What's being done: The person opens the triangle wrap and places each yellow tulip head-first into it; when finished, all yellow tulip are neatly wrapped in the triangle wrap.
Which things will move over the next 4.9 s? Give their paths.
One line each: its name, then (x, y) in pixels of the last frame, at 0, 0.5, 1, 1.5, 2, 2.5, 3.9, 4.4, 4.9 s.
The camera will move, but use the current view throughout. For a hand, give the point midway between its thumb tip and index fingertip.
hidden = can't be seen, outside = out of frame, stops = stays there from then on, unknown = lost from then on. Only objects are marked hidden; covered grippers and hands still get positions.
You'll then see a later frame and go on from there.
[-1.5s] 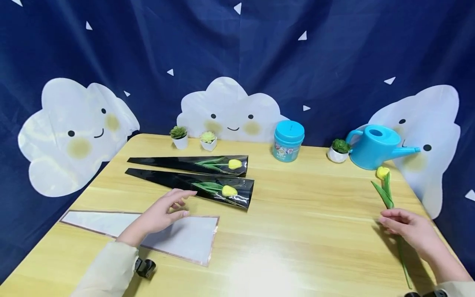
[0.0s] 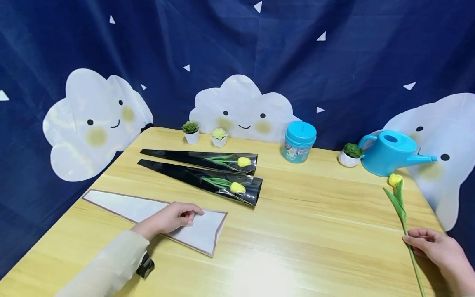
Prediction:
yellow tulip with green stem: (405, 228) (405, 228) (405, 228) (395, 209) (385, 202) (361, 201) (293, 209) (278, 209) (275, 214)
white triangle wrap with pink border: (160, 216) (161, 213) (164, 211) (177, 208) (185, 206) stops
left hand: (197, 220) (199, 215) (201, 213) (213, 212) (220, 212) stops
right hand: (406, 236) (407, 239) (403, 237) (391, 220) (369, 209) (335, 204) (272, 214) (261, 216) (261, 216)

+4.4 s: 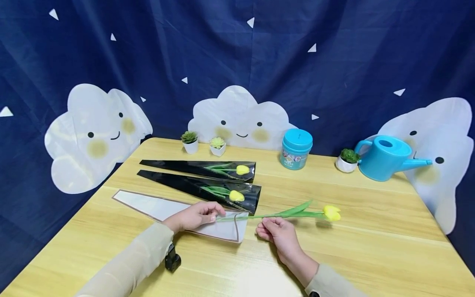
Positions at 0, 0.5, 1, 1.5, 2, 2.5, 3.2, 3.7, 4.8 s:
yellow tulip with green stem: (276, 215) (273, 221) (273, 221) (274, 221) (274, 220) (276, 221) (271, 226) (259, 227) (239, 227)
left hand: (220, 218) (220, 218) (219, 218) (219, 218) (219, 218) (219, 218) (220, 214) (223, 217) (232, 220)
right hand: (260, 223) (260, 223) (273, 214) (285, 210) (284, 217) (284, 223) (275, 229) (262, 230) (252, 226)

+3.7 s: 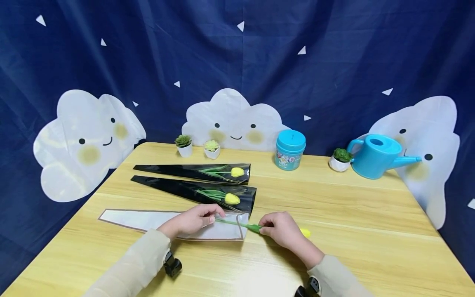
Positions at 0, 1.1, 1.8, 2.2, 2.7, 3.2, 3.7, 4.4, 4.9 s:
yellow tulip with green stem: (255, 229) (235, 229) (233, 229) (233, 229) (226, 226) (222, 224) (215, 227) (208, 226) (203, 227)
white triangle wrap with pink border: (178, 224) (185, 225) (185, 225) (185, 225) (188, 224) (188, 222) (191, 222) (191, 223) (186, 224)
left hand: (219, 220) (228, 223) (224, 225) (224, 226) (227, 225) (228, 223) (230, 222) (232, 222) (226, 220)
right hand: (258, 232) (248, 228) (274, 240) (276, 240) (269, 236) (258, 233) (248, 234) (238, 230) (243, 234)

